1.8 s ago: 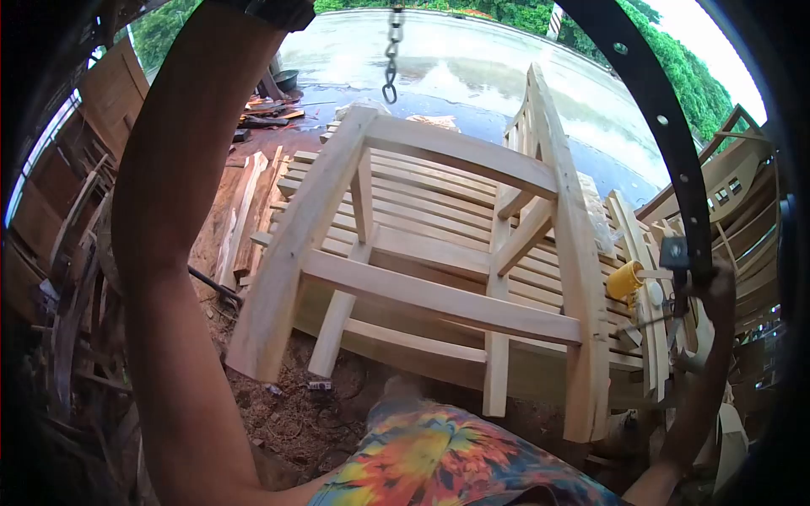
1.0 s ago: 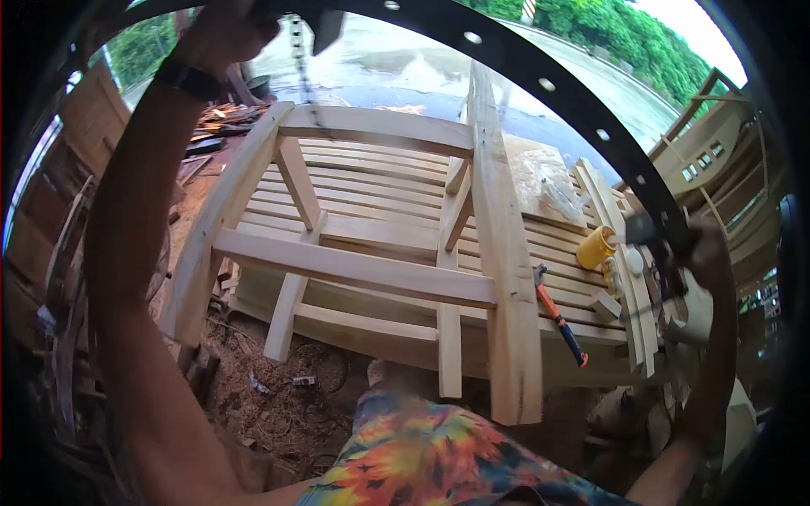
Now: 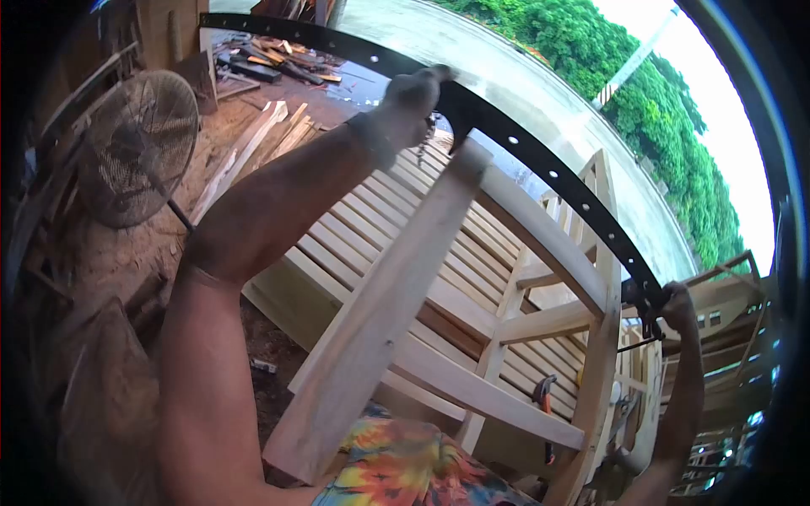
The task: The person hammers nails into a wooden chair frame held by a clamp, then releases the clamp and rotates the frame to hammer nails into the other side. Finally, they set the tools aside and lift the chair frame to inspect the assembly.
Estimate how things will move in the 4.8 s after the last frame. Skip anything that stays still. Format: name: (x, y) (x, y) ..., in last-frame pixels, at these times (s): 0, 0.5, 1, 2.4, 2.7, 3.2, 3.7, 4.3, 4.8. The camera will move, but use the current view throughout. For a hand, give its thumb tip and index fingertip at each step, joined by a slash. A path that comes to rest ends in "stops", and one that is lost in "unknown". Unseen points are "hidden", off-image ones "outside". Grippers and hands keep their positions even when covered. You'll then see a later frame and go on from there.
black metal bar clamp: (487, 120) (496, 136) (503, 138) (502, 160) (501, 159) (494, 156) (504, 162) stops
left hand: (451, 72)/(452, 80) (447, 82)/(444, 99) (449, 80)/(449, 96) (440, 89)/(438, 99) (454, 91)/(444, 101) (465, 90)/(449, 101) (454, 88)/(448, 101) (457, 88)/(451, 92) (452, 90)/(449, 101)
right hand: (651, 314)/(661, 303) (638, 314)/(643, 304) (633, 317)/(641, 290) (675, 332)/(672, 319) (659, 323)/(636, 318) (694, 359)/(692, 333) (662, 336)/(648, 324) (637, 334)/(630, 330) (620, 344)/(616, 342)

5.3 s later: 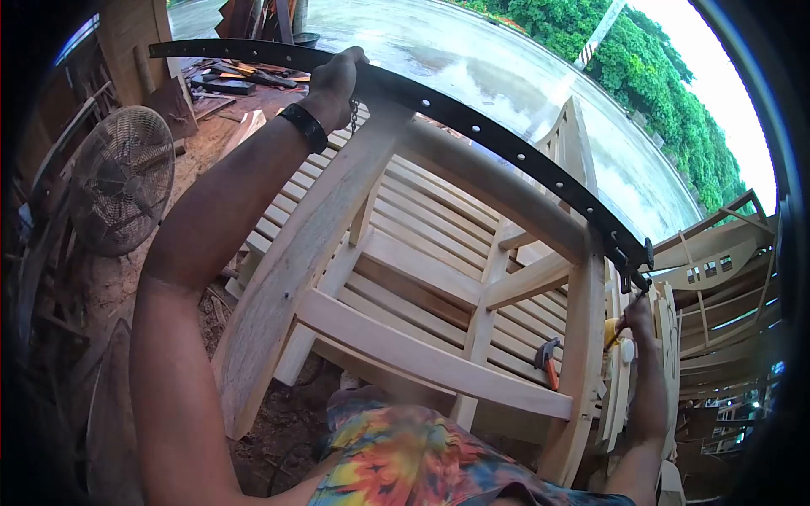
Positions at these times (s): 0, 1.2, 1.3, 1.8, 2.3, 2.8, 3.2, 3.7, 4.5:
orange-handled claw hammer: (551, 367) (551, 367) (551, 367) hidden hidden hidden (615, 396) (650, 232) (552, 96)
left hand: (363, 55)/(365, 67) (367, 53)/(369, 66) (367, 53)/(367, 69) (257, 232)/(265, 240) (319, 89)/(327, 92) (408, 99)/(408, 101) (411, 102)/(412, 102) (407, 103)/(408, 99) (411, 105)/(405, 103)
right hand: (630, 303)/(629, 303) (657, 316)/(662, 304) (656, 313)/(658, 296) (564, 401)/(565, 400) (560, 431)/(561, 431) (567, 431)/(570, 432) (594, 418)/(599, 417) (645, 302)/(653, 235) (534, 125)/(534, 70)

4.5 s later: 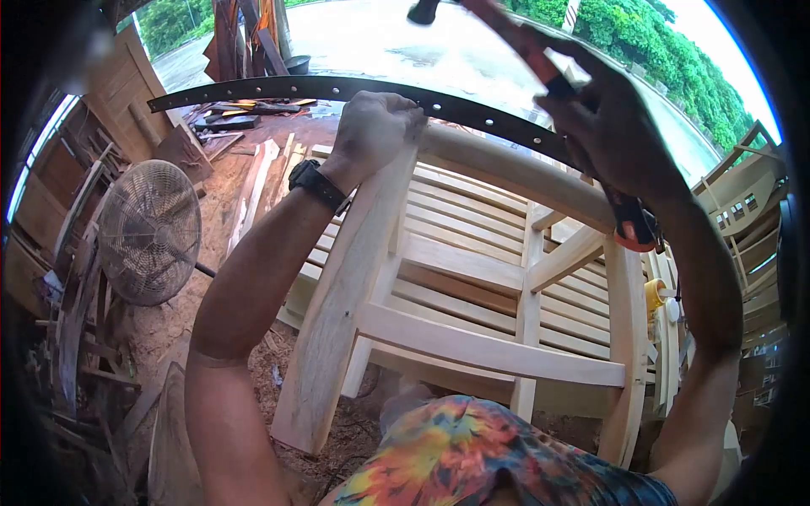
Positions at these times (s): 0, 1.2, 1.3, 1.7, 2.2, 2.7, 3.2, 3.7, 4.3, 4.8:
orange-handled claw hammer: (551, 78) (630, 43) (564, 96) (531, 131) (535, 92) (577, 92) (546, 103) (521, 122) (569, 155) (677, 370)
left hand: (422, 113)/(415, 112) (369, 114)/(351, 100) (370, 114)/(351, 101) (370, 120)/(350, 107) (373, 116)/(350, 104) (374, 117)/(351, 110) (374, 117)/(355, 111) (376, 118)/(356, 110) (372, 124)/(358, 116) (203, 252)/(208, 238)
right hand: (541, 113)/(529, 59) (591, 52)/(598, 69) (556, 126)/(544, 100) (590, 50)/(587, 41) (553, 116)/(542, 72) (573, 118)/(571, 76) (540, 145)/(536, 97) (533, 153)/(521, 101) (586, 187)/(570, 135) (666, 362)/(666, 354)

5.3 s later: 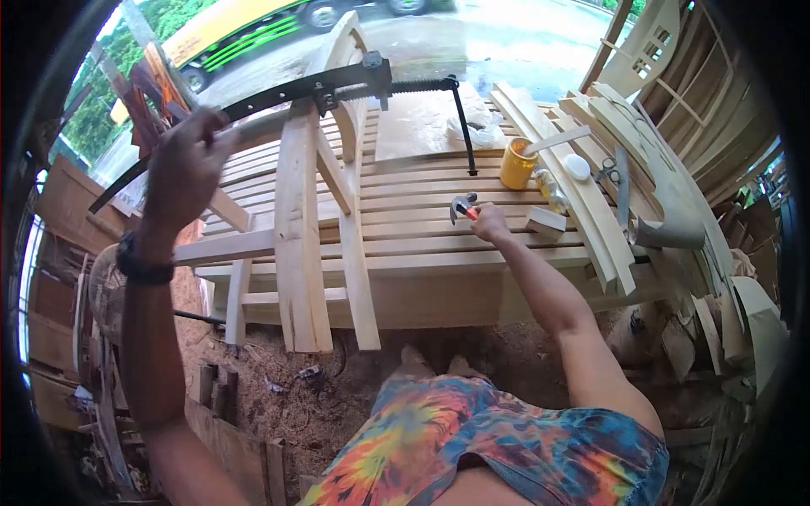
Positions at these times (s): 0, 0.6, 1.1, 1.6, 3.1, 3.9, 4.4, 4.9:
black metal bar clamp: (259, 101) (248, 104) (252, 101) (296, 105) (137, 133) outside outside outside
left hand: (229, 134)/(221, 128) (375, 92)/(355, 61) (389, 82)/(355, 82) (330, 71)/(321, 62) (73, 179)/(82, 183) (231, 497)/(243, 497) outside outside
right hand: (473, 222)/(474, 215) (445, 126)/(454, 140) (433, 51)/(433, 47) (463, 85)/(466, 57) (450, 112)/(452, 101) (426, 479)/(418, 467) (379, 505)/(380, 491) outside

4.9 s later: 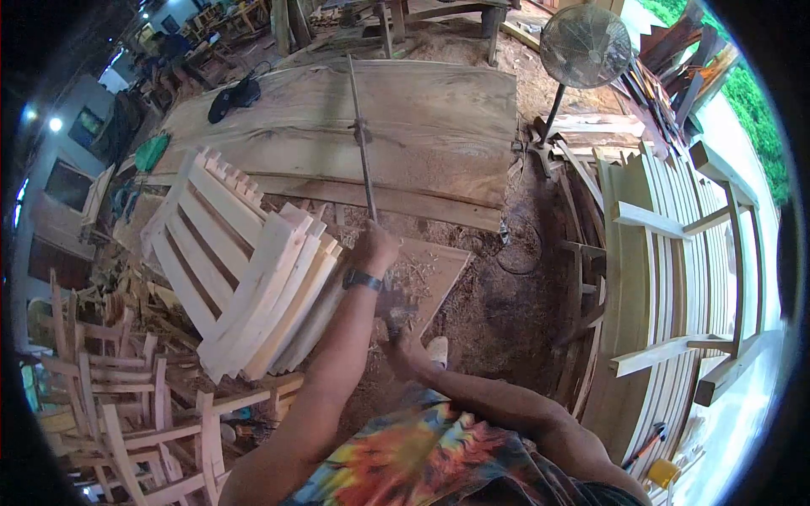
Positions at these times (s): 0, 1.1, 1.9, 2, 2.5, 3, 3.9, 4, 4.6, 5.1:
black metal bar clamp: (368, 190) (435, 142) hidden hidden hidden hidden hidden hidden hidden hidden
wooden chair frame: (690, 285) (690, 285) (701, 283) (702, 275) (711, 223) (706, 208) (725, 211) (730, 216) (729, 294) (687, 337)
left hand: (394, 238)/(371, 228) (564, 238)/(558, 250) (626, 196)/(623, 210) (621, 184)/(618, 195) (650, 56)/(650, 64) (689, 61)/(686, 72) (683, 63)/(682, 75) (694, 63)/(693, 74) unknown
right hand: (384, 346)/(392, 326) (683, 410)/(688, 401) (742, 344)/(745, 362) (739, 335)/(745, 356) (692, 290)/(700, 310) (650, 266)/(649, 278) (744, 247)/(761, 283) (741, 268)/(761, 303) (693, 403)/(687, 407) (643, 416)/(644, 423)

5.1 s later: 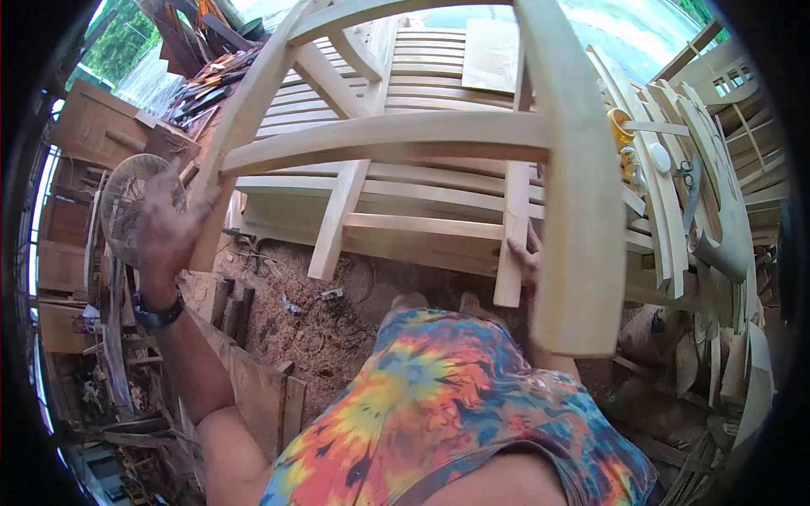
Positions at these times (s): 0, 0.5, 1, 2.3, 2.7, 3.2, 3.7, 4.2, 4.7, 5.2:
wooden chair frame: (424, 120) (337, 174) (276, 172) (270, 173) (263, 170) (261, 167) (259, 167) (293, 164) stops
left hand: (212, 187)/(182, 157) (220, 207)/(229, 187) (215, 211)/(228, 189) stops
right hand: (508, 237)/(524, 217) (426, 196)/(431, 179) (381, 139)/(371, 139) (371, 154)/(382, 132) (368, 160)/(366, 151) (383, 156)/(380, 146) (373, 160)/(369, 152) (378, 157)/(374, 151) (371, 161)/(367, 161) (360, 148)/(358, 133)

